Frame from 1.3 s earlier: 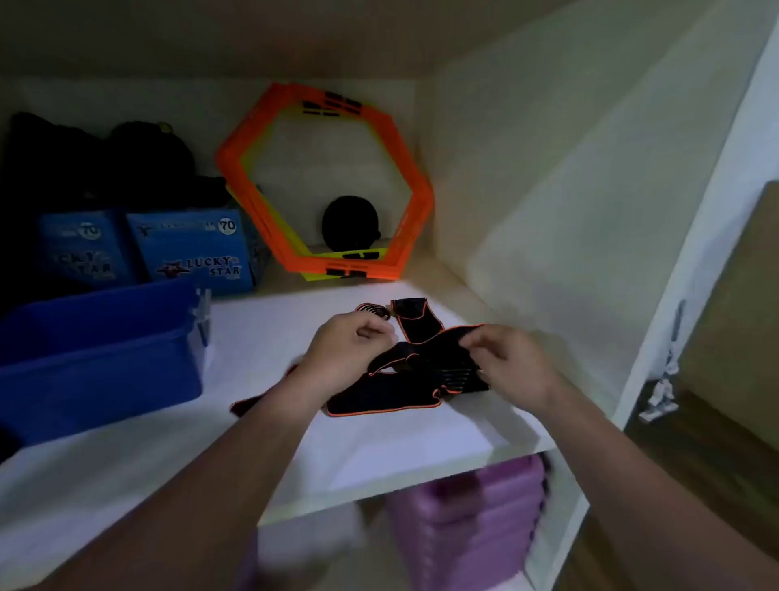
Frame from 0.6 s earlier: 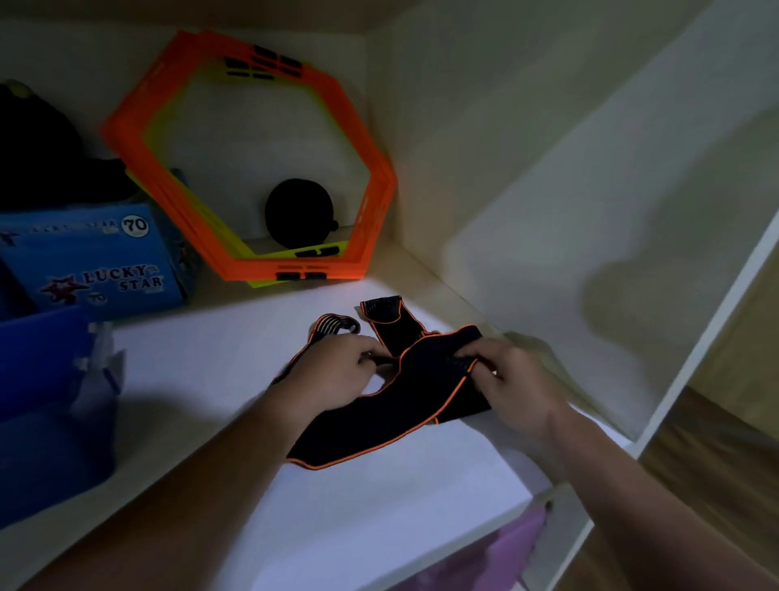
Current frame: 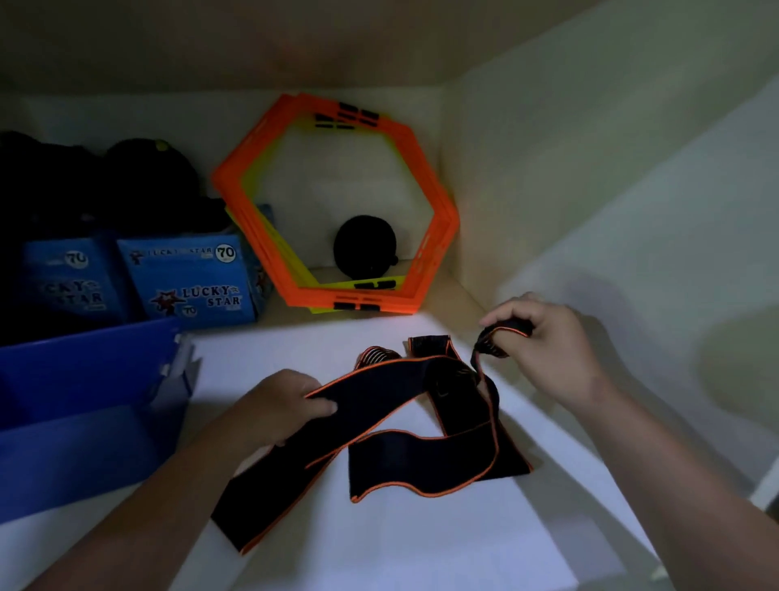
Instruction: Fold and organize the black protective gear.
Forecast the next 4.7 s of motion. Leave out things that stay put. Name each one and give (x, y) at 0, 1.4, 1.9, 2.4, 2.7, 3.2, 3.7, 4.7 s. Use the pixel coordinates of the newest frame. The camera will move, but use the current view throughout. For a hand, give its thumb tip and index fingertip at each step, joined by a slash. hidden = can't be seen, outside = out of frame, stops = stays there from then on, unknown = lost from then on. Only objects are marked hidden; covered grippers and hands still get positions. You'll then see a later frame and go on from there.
black wrap strap with orange trim: (341, 412) (398, 419) (411, 407) (410, 402) (403, 409) (426, 383) (404, 324) (430, 348)
black wrap strap with orange trim: (456, 457) (487, 471) (484, 457) (467, 403) (456, 383) (437, 375) (414, 316) (436, 343)
left hand: (333, 407)/(318, 420) (389, 346)/(425, 320) (429, 321)/(430, 341) (419, 274)/(444, 252) (451, 288)/(453, 266) (430, 251)/(450, 234) (420, 174)/(438, 147) (431, 405)/(468, 379)
right hand: (495, 339)/(480, 326) (461, 375)/(452, 368) (476, 323)/(450, 314) (467, 291)/(483, 289) (466, 256)/(480, 243) (442, 259)/(459, 251) (438, 154)/(452, 154) (460, 140)/(470, 146)

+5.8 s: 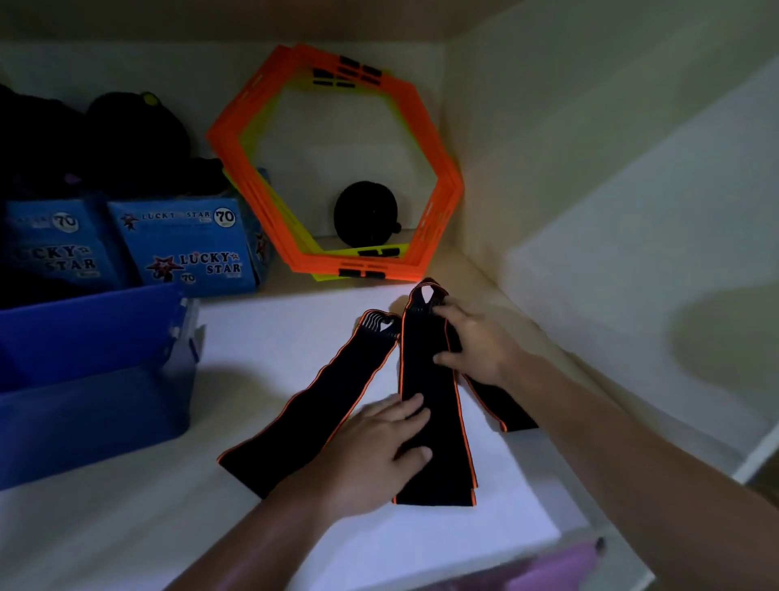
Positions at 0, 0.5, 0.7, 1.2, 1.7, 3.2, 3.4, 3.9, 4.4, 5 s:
black wrap strap with orange trim: (431, 396) (431, 396) (431, 390) (434, 401) (432, 399) (445, 422) (445, 421) (448, 416) (455, 431) (447, 407)
black wrap strap with orange trim: (432, 394) (431, 394) (431, 388) (434, 399) (432, 397) (445, 418) (445, 418) (448, 413) (455, 431) (447, 407)
left hand: (427, 440)/(431, 396) (394, 500)/(431, 430) (413, 483)/(431, 433) (404, 459)/(409, 453) (411, 457)/(409, 440) (428, 427)/(435, 426) (432, 430)/(420, 414) (422, 467)/(443, 419) (431, 401)/(405, 443) (434, 399)/(437, 380)
right hand: (438, 363)/(438, 313) (462, 516)/(439, 431) (459, 496)/(437, 433) (477, 450)/(451, 434) (472, 454)/(467, 440) (465, 434)/(491, 461) (468, 438)/(484, 408) (479, 489)/(460, 432) (480, 429)/(469, 409) (472, 401)/(473, 376)

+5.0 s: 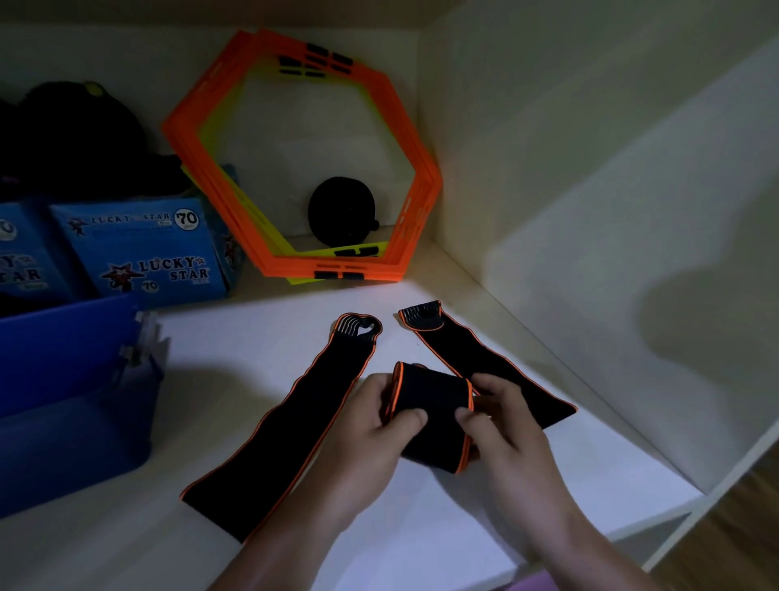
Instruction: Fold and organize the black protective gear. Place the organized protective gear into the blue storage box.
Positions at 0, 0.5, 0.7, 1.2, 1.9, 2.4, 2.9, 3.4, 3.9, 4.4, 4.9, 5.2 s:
black wrap strap with orange trim: (432, 414) (431, 377) (463, 364) (559, 342) (507, 349) (571, 372) (585, 381) (574, 380) stops
black wrap strap with orange trim: (432, 414) (430, 378) (458, 366) (550, 345) (502, 352) (558, 374) (574, 384) stops
black wrap strap with orange trim: (286, 426) (286, 426) (286, 426) (286, 426) (286, 426) (286, 426) (286, 426) (286, 426) (276, 405) (273, 396) (287, 299) (308, 348)
black wrap strap with orange trim: (487, 363) (487, 363) (487, 363) (481, 353) (387, 385) (371, 375) (371, 375) (371, 375) (382, 391) (373, 380) (379, 380) (377, 400)
left hand: (418, 413)/(420, 391) (420, 390)/(431, 363) (450, 370)/(448, 352) (520, 406)/(523, 385) (429, 393)/(416, 363) (528, 371)/(530, 367) (552, 376)/(536, 360) (460, 329)/(450, 322) (300, 326)/(306, 321) (297, 306)/(300, 302) (311, 181)/(306, 181) (323, 269)/(313, 236)
right hand: (459, 413)/(458, 385) (452, 390)/(437, 344) (483, 373)/(469, 343) (580, 353)/(576, 321) (527, 356)/(523, 326) (582, 384)/(574, 350) (590, 419)/(596, 366) (489, 357)/(487, 321) (340, 336)/(341, 323) (340, 303)/(344, 304) (358, 207)/(361, 200) (387, 412)/(369, 409)

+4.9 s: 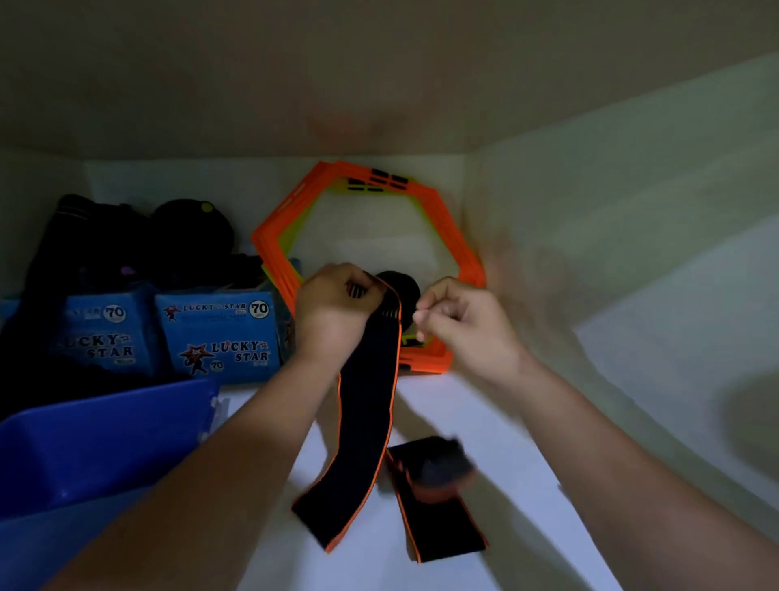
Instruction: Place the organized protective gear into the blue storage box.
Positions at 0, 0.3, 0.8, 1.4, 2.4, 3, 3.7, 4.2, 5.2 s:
black wrap strap with orange trim: (363, 414) (376, 463) (392, 516) (375, 486) (395, 518) (397, 498) (410, 447) (421, 369) (443, 414)
black wrap strap with orange trim: (435, 494) (430, 514) (437, 523) (456, 470) (454, 455) (455, 440) (454, 387) (426, 362) (447, 406)
left hand: (376, 292)/(372, 292) (380, 369)/(374, 339) (386, 435)/(397, 431) (408, 318)/(411, 298) (443, 321)/(430, 296) (401, 325)/(422, 274) (425, 332)/(395, 323) (414, 418)/(420, 410) (440, 476)/(452, 435)
right hand: (418, 319)/(422, 315) (439, 528)/(419, 522) (465, 581)/(443, 538) (431, 353)/(425, 367) (438, 336)/(434, 320) (429, 311)/(410, 276) (439, 237)/(443, 236) (447, 204)/(448, 200) (461, 243)/(461, 238)

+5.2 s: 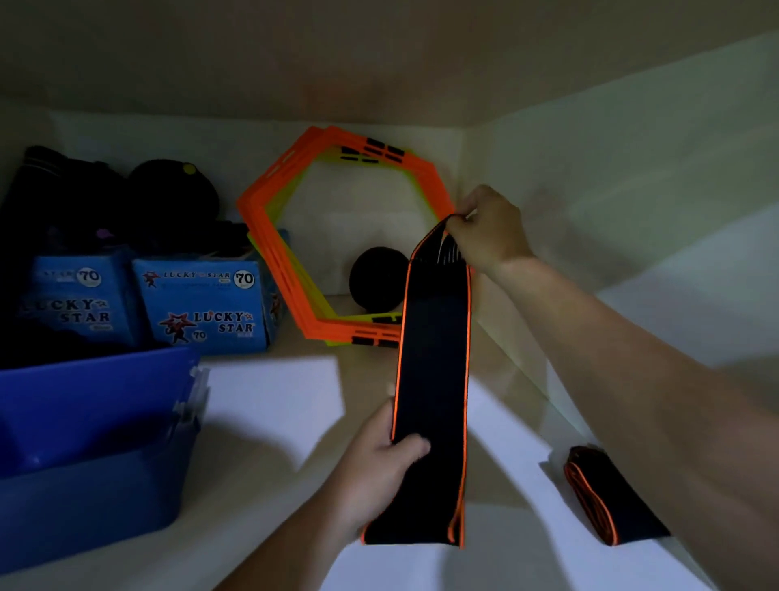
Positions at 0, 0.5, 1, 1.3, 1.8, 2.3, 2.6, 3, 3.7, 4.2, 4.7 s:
black wrap strap with orange trim: (431, 390) (407, 493) (405, 479) (406, 481) (404, 497) (405, 495) (402, 488) (395, 483) (406, 482) (417, 485) (418, 460)
black wrap strap with orange trim: (433, 384) (407, 489) (405, 477) (406, 481) (404, 497) (405, 495) (402, 488) (395, 483) (406, 482) (417, 485) (418, 460)
left hand: (423, 452)/(437, 413) (400, 524)/(411, 458) (346, 534)/(394, 488) (369, 559)/(396, 520) (370, 571)/(390, 544) (385, 541)/(364, 546) (388, 512)/(375, 518) (383, 505)/(379, 477) (382, 522)/(395, 515) (395, 510)/(399, 497) (397, 434)/(387, 468)
right hand: (457, 218)/(457, 212) (415, 387)/(421, 377) (473, 533)/(436, 493) (469, 568)/(437, 527) outside/(421, 541) (439, 512)/(448, 531) (439, 487)/(426, 498) (423, 485)/(423, 496) (449, 563)/(422, 502) (448, 502)/(443, 507) (441, 441)/(450, 471)

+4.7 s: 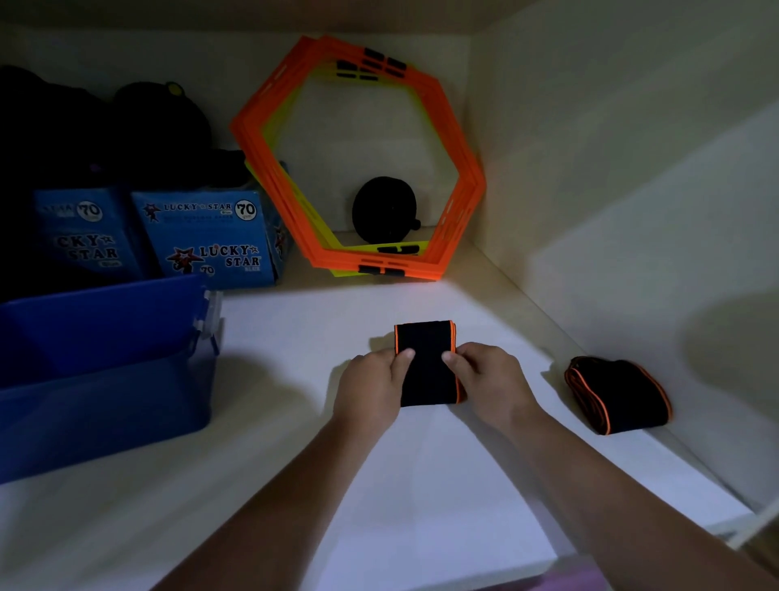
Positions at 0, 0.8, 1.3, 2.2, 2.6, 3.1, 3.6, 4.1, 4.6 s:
black wrap strap with orange trim: (427, 363) (408, 366) (429, 377) (520, 352) (530, 345) (530, 347) (541, 319) (541, 319) hidden
black wrap strap with orange trim: (427, 363) (408, 366) (429, 377) (520, 352) (530, 345) (530, 347) (541, 319) (541, 319) hidden
blue plastic storage box: (103, 375) (103, 375) (103, 375) (103, 375) (103, 375) (103, 375) (103, 375) (103, 375) (19, 393)
left hand: (407, 345)/(398, 377) (394, 349)/(406, 347) (407, 365)/(421, 361) (516, 330)/(516, 328) (535, 329)/(520, 320) (535, 326)/(515, 320) (424, 290)/(411, 294) (80, 328)/(51, 305) outside
right hand: (448, 352)/(457, 378) (427, 328)/(417, 348) (458, 362)/(451, 374) (549, 356)/(562, 351) (573, 337)/(567, 339) (567, 328)/(574, 329) (438, 292)/(439, 279) (172, 335)/(201, 279) (143, 344)/(187, 289)

